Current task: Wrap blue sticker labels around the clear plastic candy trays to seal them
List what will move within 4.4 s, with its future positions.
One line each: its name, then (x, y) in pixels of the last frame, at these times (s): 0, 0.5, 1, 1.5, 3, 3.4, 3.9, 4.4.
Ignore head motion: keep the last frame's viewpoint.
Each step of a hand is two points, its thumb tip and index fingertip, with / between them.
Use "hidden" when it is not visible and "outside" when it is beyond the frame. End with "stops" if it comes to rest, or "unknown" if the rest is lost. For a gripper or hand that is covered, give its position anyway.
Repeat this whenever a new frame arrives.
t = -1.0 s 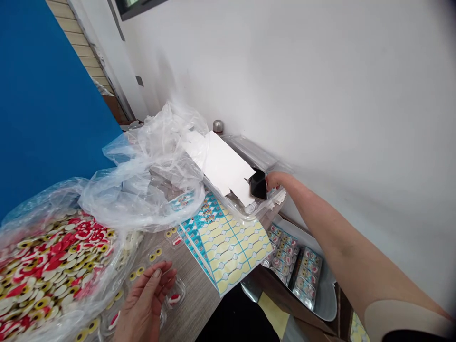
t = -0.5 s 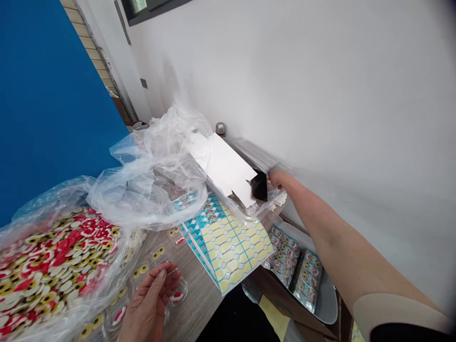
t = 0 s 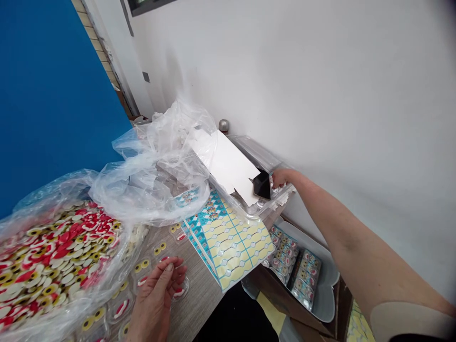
clear plastic candy tray: hidden (210, 247) (164, 293) (162, 287) (179, 271) (175, 275) (178, 274) (172, 277)
left hand: (174, 265)/(174, 261) (199, 268)/(195, 242) (172, 306)/(167, 266) (167, 299)/(166, 267) (188, 281)/(181, 256) (182, 281)/(176, 257) (188, 281)/(179, 255) (182, 280)/(175, 258)
right hand: (272, 187)/(274, 185) (225, 253)/(228, 255) (165, 294)/(170, 297) (165, 291)/(170, 294) (185, 273)/(188, 276) (188, 259)/(192, 262) (186, 271)/(184, 274) (197, 245)/(198, 249)

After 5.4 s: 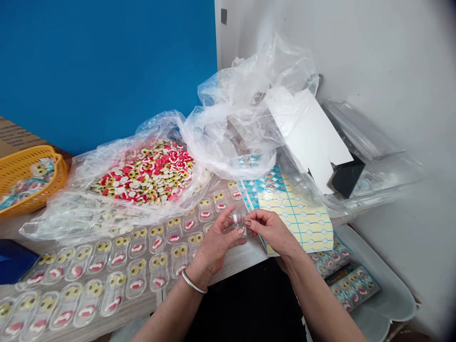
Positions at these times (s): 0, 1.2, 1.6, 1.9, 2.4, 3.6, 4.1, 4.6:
clear plastic candy tray: (239, 221) (215, 211) (176, 213) (149, 206) (148, 205) (152, 207) stops
left hand: (245, 229)/(236, 207) (224, 218)/(216, 200) (174, 208)/(178, 198) (146, 200)/(150, 197) (147, 196)/(151, 195) (146, 196)/(152, 193) (148, 196)/(152, 193) (145, 192)/(151, 189)
right hand: (245, 222)/(246, 226) (253, 212)/(252, 216) (235, 205)/(235, 205) (179, 177)/(178, 181) (169, 179)/(167, 176) (153, 198)/(151, 200) (155, 208)/(152, 208) (165, 167)/(168, 170)

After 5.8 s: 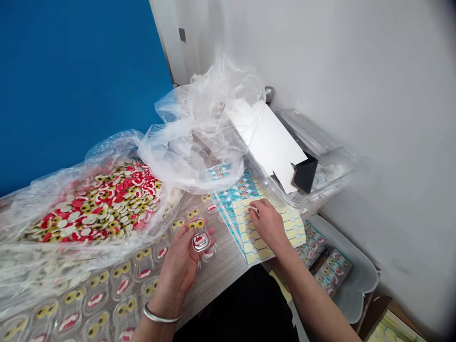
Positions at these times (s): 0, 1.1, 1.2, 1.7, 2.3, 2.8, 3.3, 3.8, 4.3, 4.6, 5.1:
clear plastic candy tray: (199, 236) (207, 233) (205, 231) (198, 228) (210, 240) (224, 289) (230, 263) (229, 259) stops
yellow gummy eyes candy: (197, 224) (204, 222) (203, 221) (196, 219) (210, 228) (222, 275) (228, 252) (226, 249) (227, 252) stops
red and white gummy mouth candy: (201, 241) (207, 237) (206, 236) (200, 234) (212, 246) (228, 296) (232, 267) (233, 264) (233, 266) (234, 265) (237, 264)
left hand: (196, 229)/(198, 220) (207, 225)/(206, 217) (205, 224)/(204, 217) (193, 219)/(197, 213) (211, 231)/(212, 225) (217, 306)/(204, 270) (218, 314)/(224, 295) (228, 294)/(233, 281) (229, 287)/(230, 271) (234, 282)/(234, 268) (238, 282)/(236, 271)
right hand: (253, 208)/(250, 206) (229, 173)/(223, 170) (221, 171)/(218, 170) (222, 167)/(220, 168) (208, 251)/(207, 237) (227, 287)/(230, 281) (236, 261)/(235, 256) (230, 239)/(231, 237) (242, 246)/(241, 247) (239, 261)/(241, 263) (235, 245)/(239, 247)

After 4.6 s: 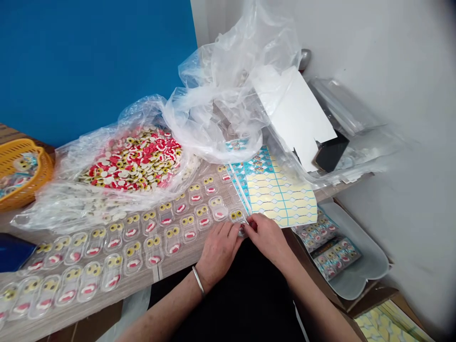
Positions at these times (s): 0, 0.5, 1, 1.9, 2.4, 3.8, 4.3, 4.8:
left hand: (241, 238)/(242, 227) (244, 238)/(243, 230) (212, 267)/(213, 260) unknown
right hand: (246, 223)/(248, 225) (245, 209)/(248, 212) (237, 200)/(239, 204) (253, 192)/(251, 195) (270, 206)/(268, 197) (261, 232)/(260, 212) (282, 209)/(272, 200) (315, 210)/(311, 201)

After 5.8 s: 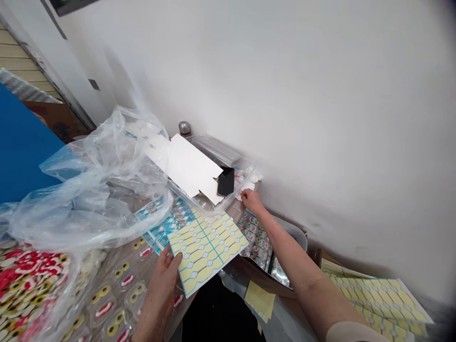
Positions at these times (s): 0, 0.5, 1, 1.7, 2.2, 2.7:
yellow sticker backing sheet: (207, 246) (210, 251) (208, 255) (201, 255) stops
left hand: (181, 252)/(171, 242) (190, 258)/(174, 244) (191, 262)/(175, 248) (178, 263)/(164, 245) (178, 263)/(166, 246) (181, 265)/(166, 248)
right hand: (240, 196)/(241, 196) (243, 198)/(241, 199) (240, 195)/(240, 195) (257, 239)/(258, 238) (253, 259)/(254, 259) unknown

